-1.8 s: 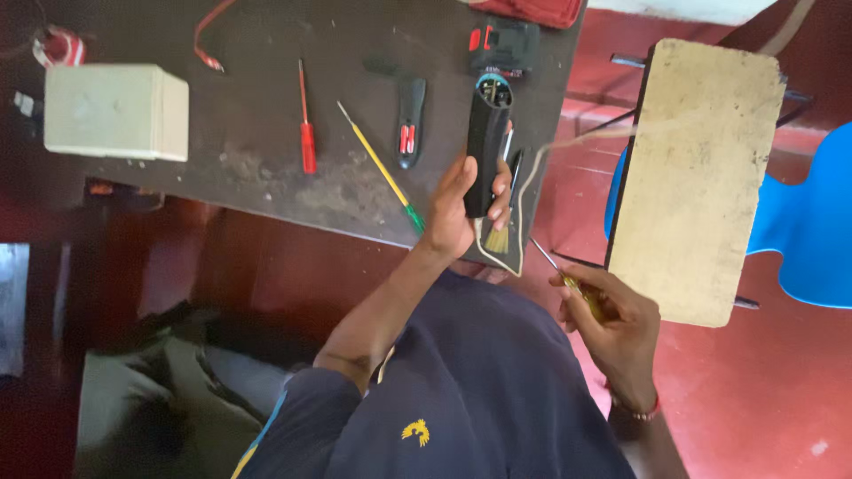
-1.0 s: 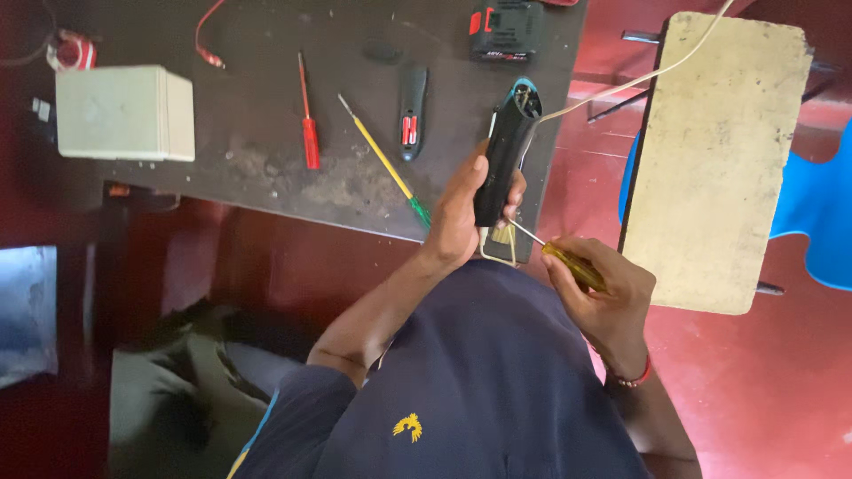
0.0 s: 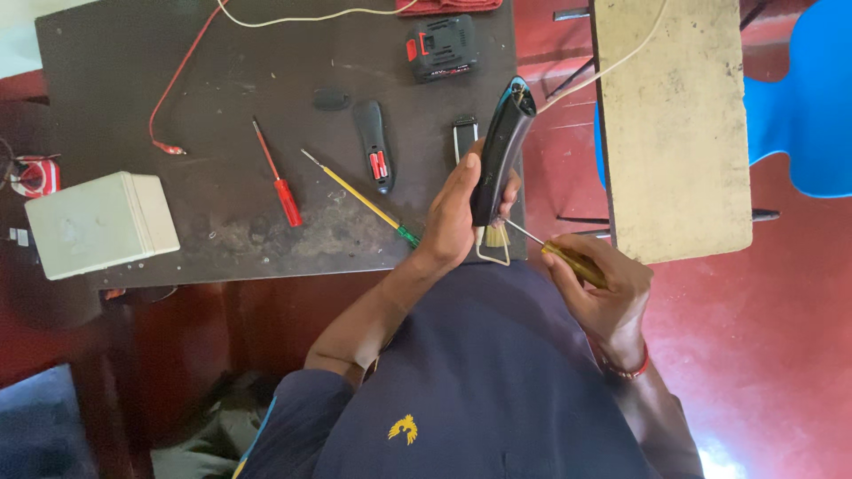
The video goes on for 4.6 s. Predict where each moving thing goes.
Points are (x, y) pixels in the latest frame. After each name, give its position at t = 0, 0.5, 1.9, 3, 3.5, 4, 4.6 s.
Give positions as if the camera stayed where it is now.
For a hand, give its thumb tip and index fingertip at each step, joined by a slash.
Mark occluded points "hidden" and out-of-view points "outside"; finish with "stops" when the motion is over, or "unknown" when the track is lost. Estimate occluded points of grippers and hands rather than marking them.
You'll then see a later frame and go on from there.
black hair trimmer with white cord: (499, 152) (495, 164) (428, 147) (412, 150) (453, 161) (480, 175) (470, 185)
small yellow-handled screwdriver: (554, 250) (547, 249) (472, 229) (440, 236) (500, 238) (536, 246) (523, 242)
left hand: (464, 154)/(510, 143) (431, 170)/(509, 152) (372, 160)/(439, 129) (376, 149)/(421, 136) (429, 160)/(454, 167) (455, 176)/(487, 183) (446, 193)/(473, 166)
right hand: (551, 252)/(559, 237) (539, 251)/(551, 236) (455, 234)/(471, 217) (444, 240)/(445, 224) (500, 241)/(503, 226) (535, 247)/(536, 234) (525, 246)/(526, 234)

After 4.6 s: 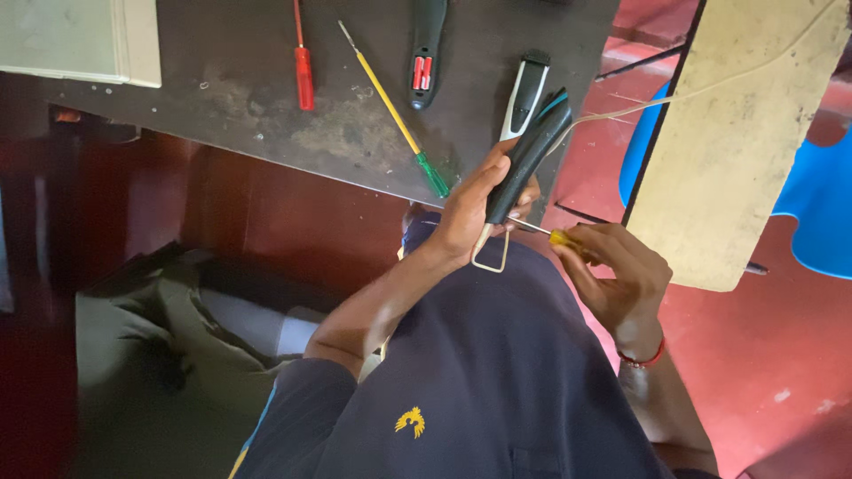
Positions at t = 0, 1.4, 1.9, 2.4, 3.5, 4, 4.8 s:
black hair trimmer with white cord: (526, 157) (423, 50) (408, 29) (297, 13) (443, 86) (436, 98) (445, 81)
small yellow-handled screwdriver: (556, 237) (452, 165) (432, 154) (464, 183) (453, 109) stops
left hand: (501, 157)/(535, 137) (432, 89)/(474, 76) (422, 87)/(444, 65) (338, 49)/(357, 42) (465, 113)/(443, 84) (441, 118)/(423, 88) (346, 159)/(344, 148)
right hand: (557, 242)/(564, 231) (459, 190)/(491, 183) (432, 177)/(455, 177) (475, 194)/(481, 199) (477, 222)/(490, 209) (498, 219)/(510, 209) (425, 209)/(437, 198)

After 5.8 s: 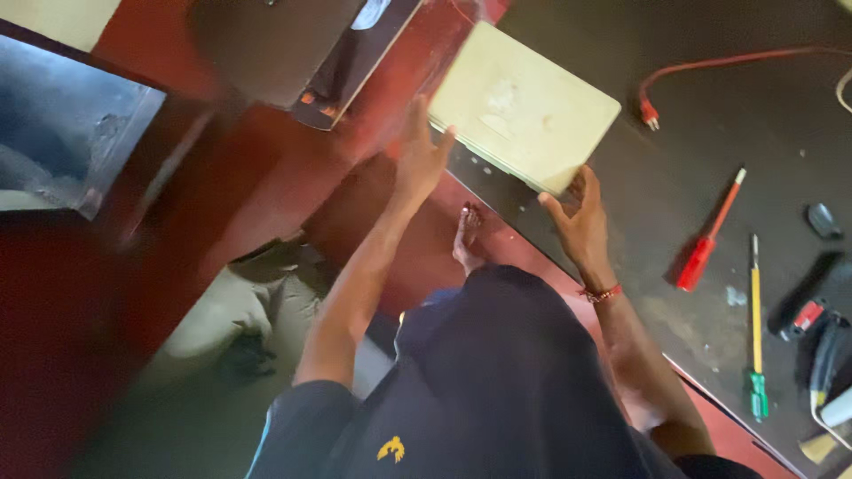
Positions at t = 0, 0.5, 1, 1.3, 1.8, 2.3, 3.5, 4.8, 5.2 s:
black hair trimmer with white cord: (828, 357) (828, 357) (828, 357) (828, 357) (828, 357) (828, 357) (828, 357) (828, 357) outside
cream plastic box with hinged lid: (523, 109) (545, 115) (560, 120) (566, 148) (549, 154) (523, 97) stops
scissors with dark teal handles: hidden hidden (524, 117) (528, 141) (534, 185) (541, 236) outside outside outside
left hand: (454, 129)/(420, 95) (469, 116)/(468, 73) outside (546, 35)/(570, 19) (525, 71)/(542, 55) (522, 195)/(536, 182) outside (804, 415)/(787, 399) (789, 384)/(763, 366)
right hand: (543, 197)/(584, 166) (628, 160)/(643, 142) (544, 147)/(549, 135) (518, 146)/(526, 128) (496, 164)/(509, 160) (537, 239)/(535, 230) outside outside outside

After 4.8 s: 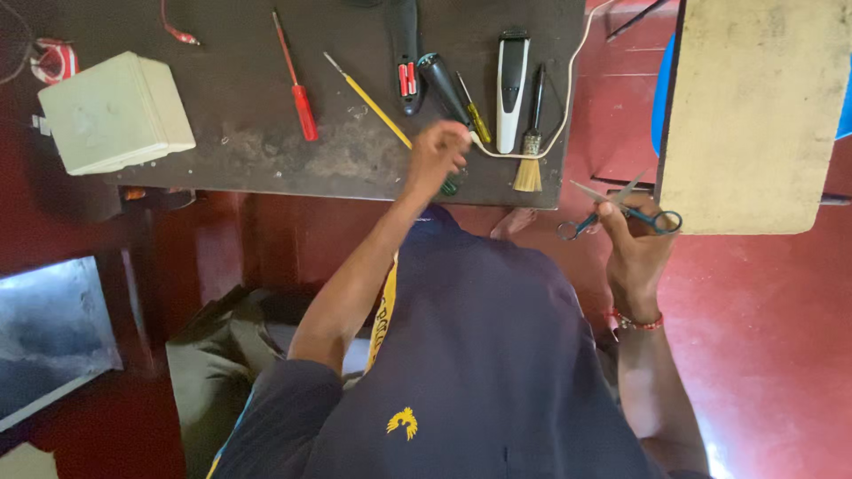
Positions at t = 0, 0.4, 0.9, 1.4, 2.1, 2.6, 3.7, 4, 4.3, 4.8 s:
black hair trimmer with white cord: (443, 89) (453, 99) (456, 89) (482, 93) (477, 105) (460, 106) (466, 202) (444, 145) (464, 98) (472, 120)
scissors with dark teal handles: (614, 206) (574, 203) (523, 199) (518, 232) (506, 223) (520, 219) (561, 195) (562, 207) (524, 231) (522, 238)
left hand: (468, 134)/(468, 130) (470, 114)/(446, 120) (477, 132)/(477, 104) (464, 105)/(510, 134) (473, 120)/(511, 117) (456, 120)/(494, 118) (476, 225)/(466, 216) (474, 188)/(469, 134) (454, 144)/(495, 123) (455, 146)/(501, 151)
right hand: (602, 204)/(605, 206) (552, 199)/(565, 195) (508, 200)/(514, 190) (501, 224)/(515, 216) (496, 234)/(505, 218) (506, 215)/(515, 204) (547, 192)/(545, 208) (542, 203)/(552, 201) (509, 227)/(518, 214) (505, 232)/(514, 215)

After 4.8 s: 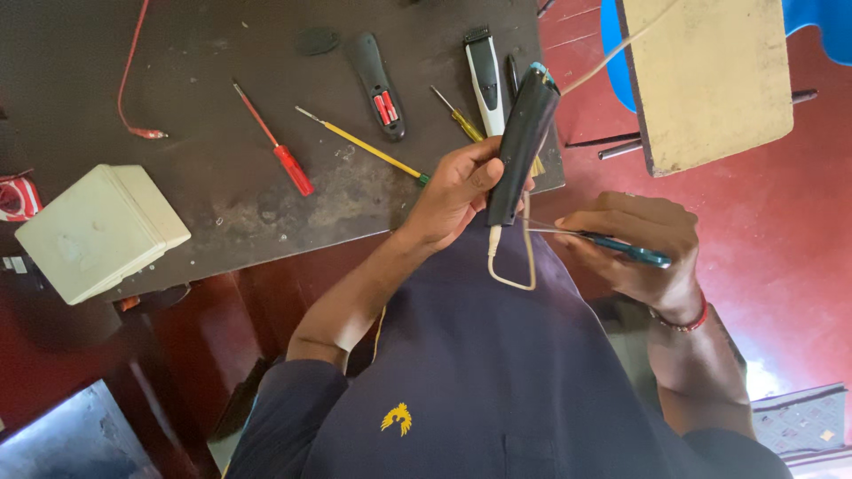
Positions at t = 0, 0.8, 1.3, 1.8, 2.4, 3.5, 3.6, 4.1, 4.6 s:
black hair trimmer with white cord: (522, 144) (522, 151) (514, 147) (509, 146) (511, 147) (474, 165) (477, 184) (511, 237) (517, 230)
scissors with dark teal handles: (594, 239) (583, 231) (583, 242) (598, 219) (581, 242) (584, 204) (592, 199) (587, 186) (585, 182)
left hand: (492, 166)/(528, 155) (499, 175)/(533, 155) (491, 176)/(523, 147) (493, 177)/(520, 149) (489, 173)/(523, 149) (506, 203)/(487, 153) (513, 211)/(487, 161) (522, 227)/(506, 226) (516, 218)/(516, 218)
right hand: (561, 234)/(569, 216) (552, 228)/(559, 216) (548, 230)/(554, 219) (563, 220)/(569, 213) (548, 231)/(553, 221) (556, 201)/(563, 191) (560, 196)/(567, 189) (559, 187)/(565, 194) (565, 181)/(564, 195)

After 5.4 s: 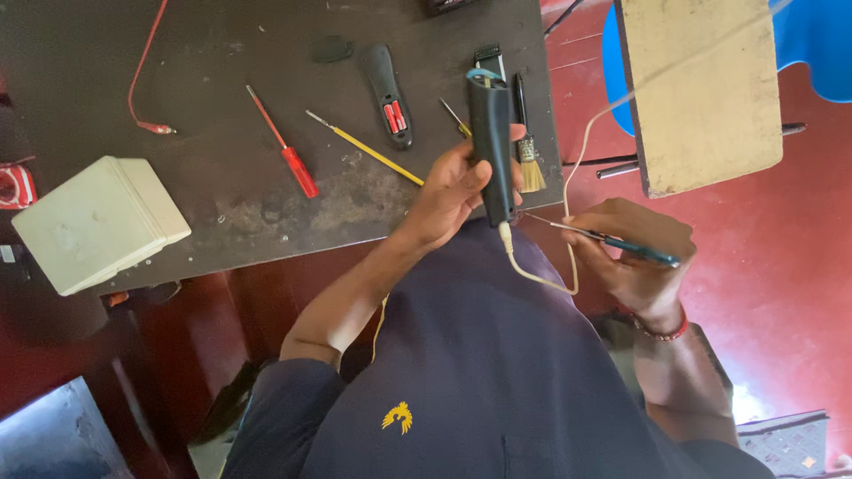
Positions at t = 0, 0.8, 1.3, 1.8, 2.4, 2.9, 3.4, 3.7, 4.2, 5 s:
black hair trimmer with white cord: (491, 146) (504, 163) (511, 171) (493, 161) (488, 196) (526, 260) (504, 219) (476, 150) (490, 172) (495, 184)
scissors with dark teal handles: (600, 238) (568, 244) (568, 250) (568, 236) (591, 215) (583, 203) (597, 190) (618, 203) (605, 235) (588, 236)
left hand: (482, 165)/(516, 131) (488, 178)/(529, 153) (494, 181)/(537, 164) (487, 191)/(513, 148) (515, 242)/(493, 173) (521, 238)/(531, 245) (526, 211)/(522, 185) (514, 192)/(503, 141) (498, 224)/(519, 142) (503, 238)/(526, 164)
right hand: (566, 225)/(576, 218) (538, 241)/(539, 220) (544, 253)/(534, 233) (538, 232)/(540, 216) (557, 216)/(558, 213) (562, 204)/(557, 218) (577, 191)/(570, 192) (592, 198)/(588, 199) (570, 234)/(568, 221) (562, 244)/(559, 227)

